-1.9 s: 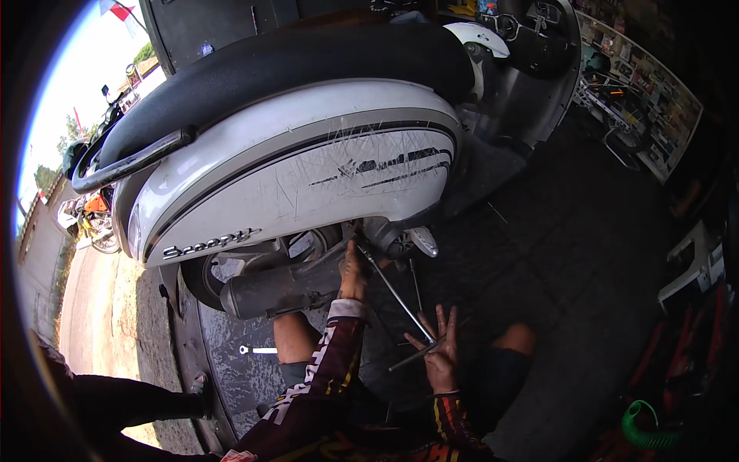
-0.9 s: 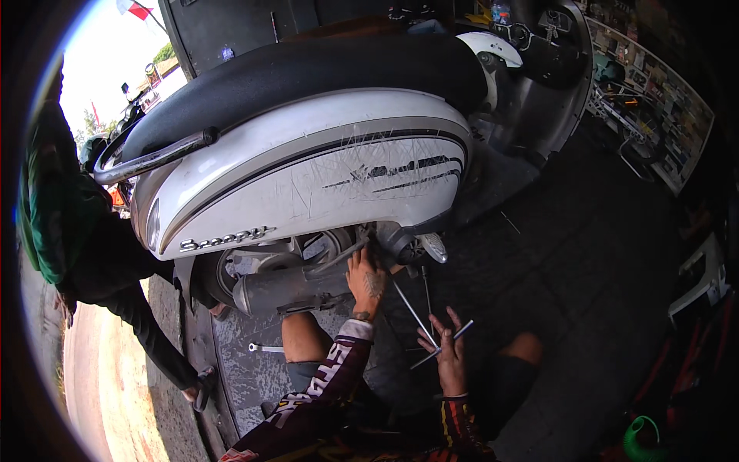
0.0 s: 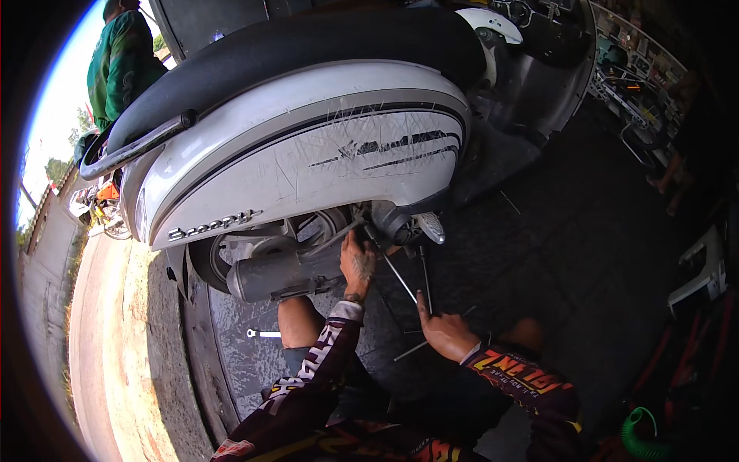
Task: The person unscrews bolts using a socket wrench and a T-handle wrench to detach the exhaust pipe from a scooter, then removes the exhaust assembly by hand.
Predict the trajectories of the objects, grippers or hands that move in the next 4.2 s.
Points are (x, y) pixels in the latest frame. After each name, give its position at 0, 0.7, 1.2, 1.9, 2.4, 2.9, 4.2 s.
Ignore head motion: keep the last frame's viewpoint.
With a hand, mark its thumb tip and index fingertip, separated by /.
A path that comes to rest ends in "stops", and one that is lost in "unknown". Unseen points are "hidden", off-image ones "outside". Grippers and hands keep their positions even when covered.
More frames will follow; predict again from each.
T-handle socket wrench: (406, 289) (403, 297) (408, 278) (406, 284) (411, 279) (417, 277) (412, 283)
left hand: (369, 243)/(355, 231) (381, 238)/(360, 233) (424, 283)/(433, 292) (419, 274)/(421, 292) (415, 266)/(416, 287) (419, 259)/(418, 278) (418, 265)/(412, 289)
right hand: (437, 328)/(428, 293) (442, 338)/(446, 322) (447, 333)/(433, 320) (450, 358)/(440, 333) (474, 328)/(470, 312) (461, 339)/(447, 332) (470, 333)/(470, 312)

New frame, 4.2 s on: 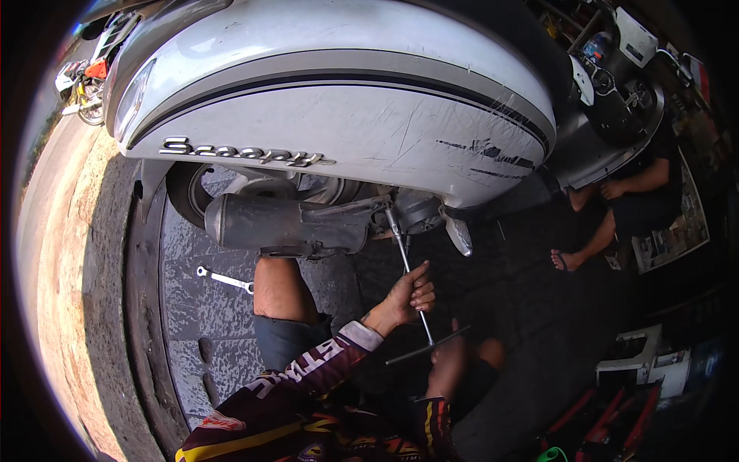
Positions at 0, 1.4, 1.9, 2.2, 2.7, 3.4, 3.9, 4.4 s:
T-handle socket wrench: (411, 278) (413, 280) (412, 279) (412, 282) (408, 280) (407, 283) (410, 288) (411, 319)
left hand: (426, 263)/(414, 286) (434, 275)/(423, 298) (432, 267)/(419, 290) (427, 264)/(414, 287) (420, 259)/(410, 282) (411, 249)/(406, 272) (404, 242)/(410, 251) (396, 264)/(378, 255)
right hand: (450, 343)/(454, 322) (404, 362)/(404, 348) (401, 364)/(403, 344) (403, 379)/(400, 353) (404, 366)/(404, 342) (414, 354)/(408, 340) (420, 348)/(432, 333) (411, 360)/(406, 354)

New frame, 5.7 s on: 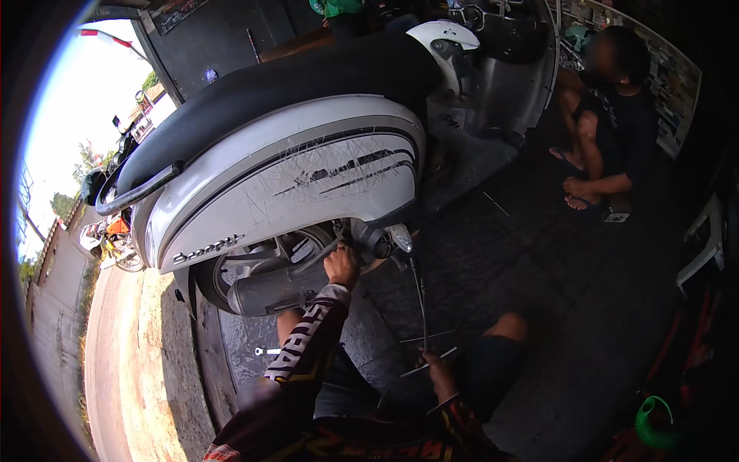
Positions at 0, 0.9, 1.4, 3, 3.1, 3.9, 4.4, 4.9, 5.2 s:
left hand: (353, 251)/(345, 249) (348, 255)/(344, 255) (349, 258)/(344, 251) (349, 257)/(344, 255) (350, 256)/(345, 254) (363, 260)/(357, 255) (346, 248)/(356, 245) stops

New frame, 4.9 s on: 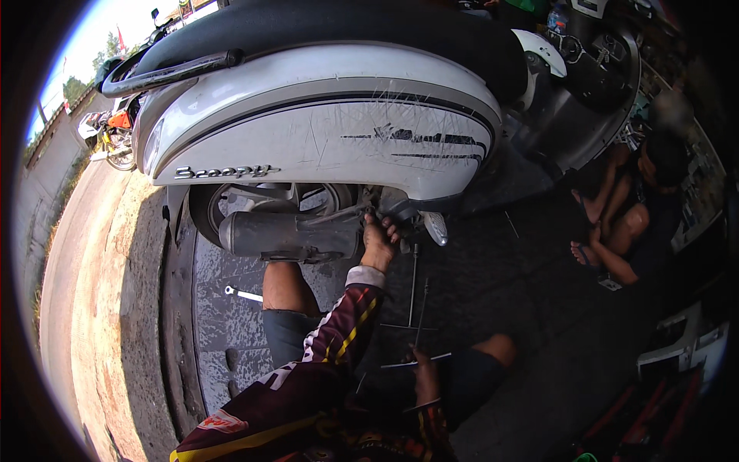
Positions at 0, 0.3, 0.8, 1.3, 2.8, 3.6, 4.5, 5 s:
T-handle socket wrench: (421, 320) (423, 321) (422, 317) (423, 317) (423, 315) (420, 315) (424, 352) (437, 332)
left hand: (364, 211)/(381, 214) (362, 211)/(376, 215) (364, 209)/(376, 216) (368, 211)/(375, 215) (367, 210)/(365, 223) (358, 211)/(372, 223) (388, 312)/(375, 300) (294, 254)/(300, 242)
right hand: (415, 350)/(408, 349) (417, 350)/(410, 348) (414, 349)/(407, 347) (413, 351)/(407, 348) (412, 345)/(404, 345) (411, 347)/(403, 348) (425, 343)/(422, 338) (424, 333)/(422, 331)

